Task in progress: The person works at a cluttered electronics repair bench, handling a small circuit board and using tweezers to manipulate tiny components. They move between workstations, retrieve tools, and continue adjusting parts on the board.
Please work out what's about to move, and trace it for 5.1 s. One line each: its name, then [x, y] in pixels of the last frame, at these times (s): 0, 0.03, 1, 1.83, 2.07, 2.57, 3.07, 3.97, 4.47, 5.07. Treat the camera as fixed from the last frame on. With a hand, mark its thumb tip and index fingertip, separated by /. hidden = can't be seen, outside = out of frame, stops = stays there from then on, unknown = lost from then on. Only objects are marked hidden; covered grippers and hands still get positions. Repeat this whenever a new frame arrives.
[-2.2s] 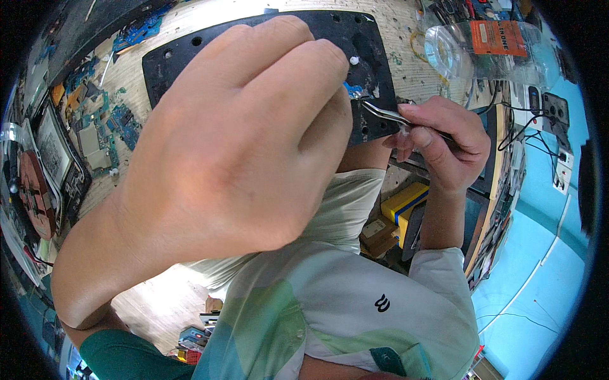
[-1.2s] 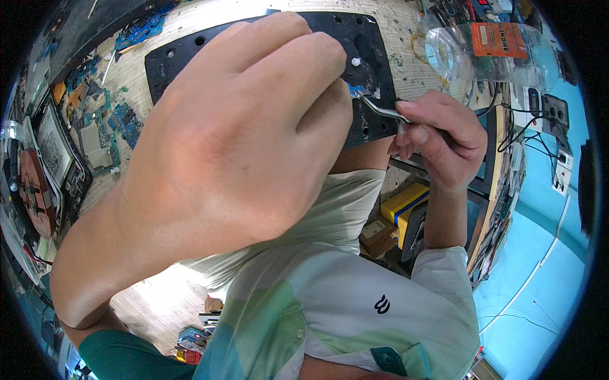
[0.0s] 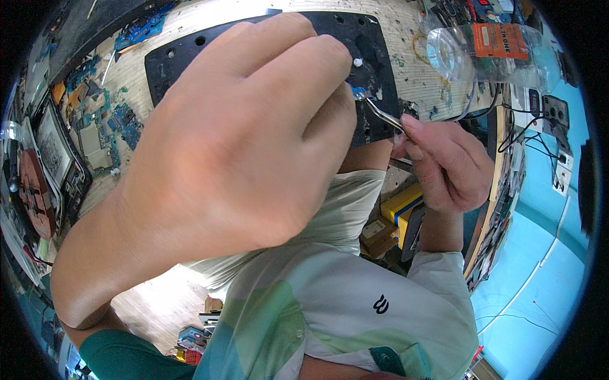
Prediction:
curved metal tweezers: [398, 124] [397, 125] [403, 123] [411, 129] [437, 139] [434, 129] [424, 105] [425, 92] [443, 104] [427, 102]
left hand: [296, 138]/[343, 81] [295, 139]/[344, 82] [296, 140]/[345, 83] [300, 136]/[346, 84] [309, 124]/[344, 78] [294, 131]/[333, 84] [308, 127]/[328, 93] [311, 69]/[323, 32] [294, 128]/[329, 81] [297, 121]/[327, 83]
right hand: [404, 143]/[404, 116] [407, 142]/[406, 118] [400, 142]/[406, 110] [411, 146]/[413, 115] [433, 150]/[431, 118] [436, 145]/[438, 117] [423, 121]/[437, 97] [416, 105]/[435, 75] [429, 117]/[455, 86] [405, 112]/[420, 90]

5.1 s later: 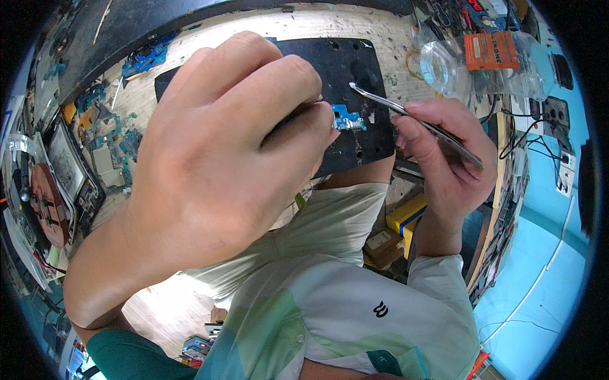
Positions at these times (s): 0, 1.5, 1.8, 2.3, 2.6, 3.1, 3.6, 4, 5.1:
curved metal tweezers: [419, 121] [417, 168] [418, 172] [421, 176] [428, 166] [430, 167] [435, 164] [431, 163] [449, 167]
small white cotton wad: [352, 85] [361, 121] [362, 120] [373, 121] [372, 116] [371, 117] [363, 119] [359, 116] hidden
left hand: [293, 146]/[319, 111] [311, 135]/[331, 110] [312, 133]/[328, 106] [301, 133]/[342, 100] [296, 142]/[355, 101] [302, 132]/[351, 100] [303, 124]/[334, 99] [304, 125]/[330, 102] [302, 134]/[332, 105]
right hand: [398, 131]/[412, 108] [399, 179]/[416, 162] [398, 186]/[408, 164] [399, 171]/[408, 155] [408, 167]/[421, 147] [408, 166]/[422, 146] [411, 167]/[417, 140] [416, 165]/[408, 137] [437, 165]/[439, 134]

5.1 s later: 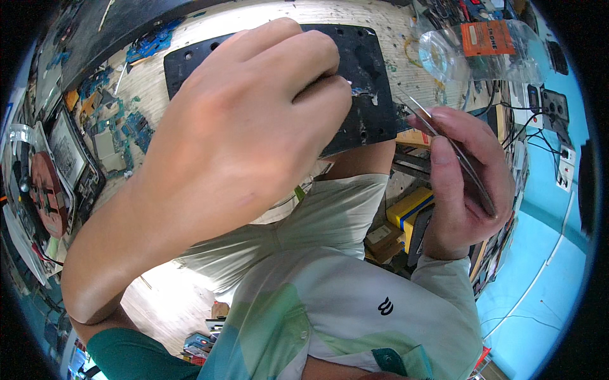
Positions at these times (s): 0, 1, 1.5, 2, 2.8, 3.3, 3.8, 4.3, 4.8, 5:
curved metal tweezers: [451, 147] [430, 139] [431, 112] [425, 145] [427, 143] [434, 135] [437, 138] [433, 138] [432, 146] [437, 146]
small white cotton wad: hidden [374, 102] [372, 71] [363, 100] [365, 92] [366, 91] [367, 90] [368, 90] hidden hidden
left hand: [309, 114]/[338, 85] [305, 110]/[337, 84] [304, 114]/[337, 83] [304, 117]/[335, 85] [299, 113]/[332, 82] [304, 114]/[356, 76] stops
right hand: [439, 145]/[440, 115] [412, 142]/[420, 120] [419, 112]/[418, 91] [406, 150]/[416, 126] [409, 147]/[416, 119] [409, 139]/[419, 106] [415, 147]/[426, 115] [412, 143]/[419, 114] [410, 141]/[412, 115] [416, 145]/[422, 119]

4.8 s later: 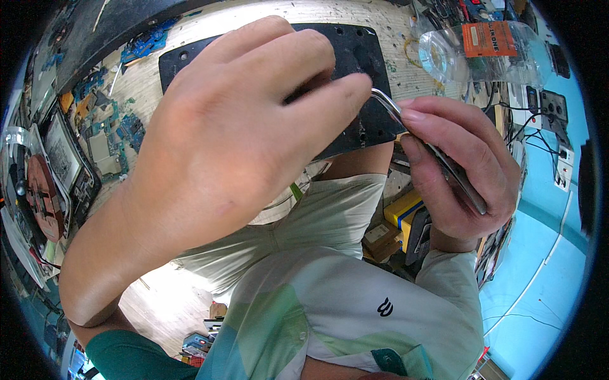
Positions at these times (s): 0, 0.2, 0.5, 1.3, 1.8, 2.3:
right hand: [410, 143]/[413, 118] [416, 148]/[423, 121] [418, 145]/[428, 117] [414, 143]/[417, 118] [415, 141]/[422, 111] [413, 142]/[418, 113]

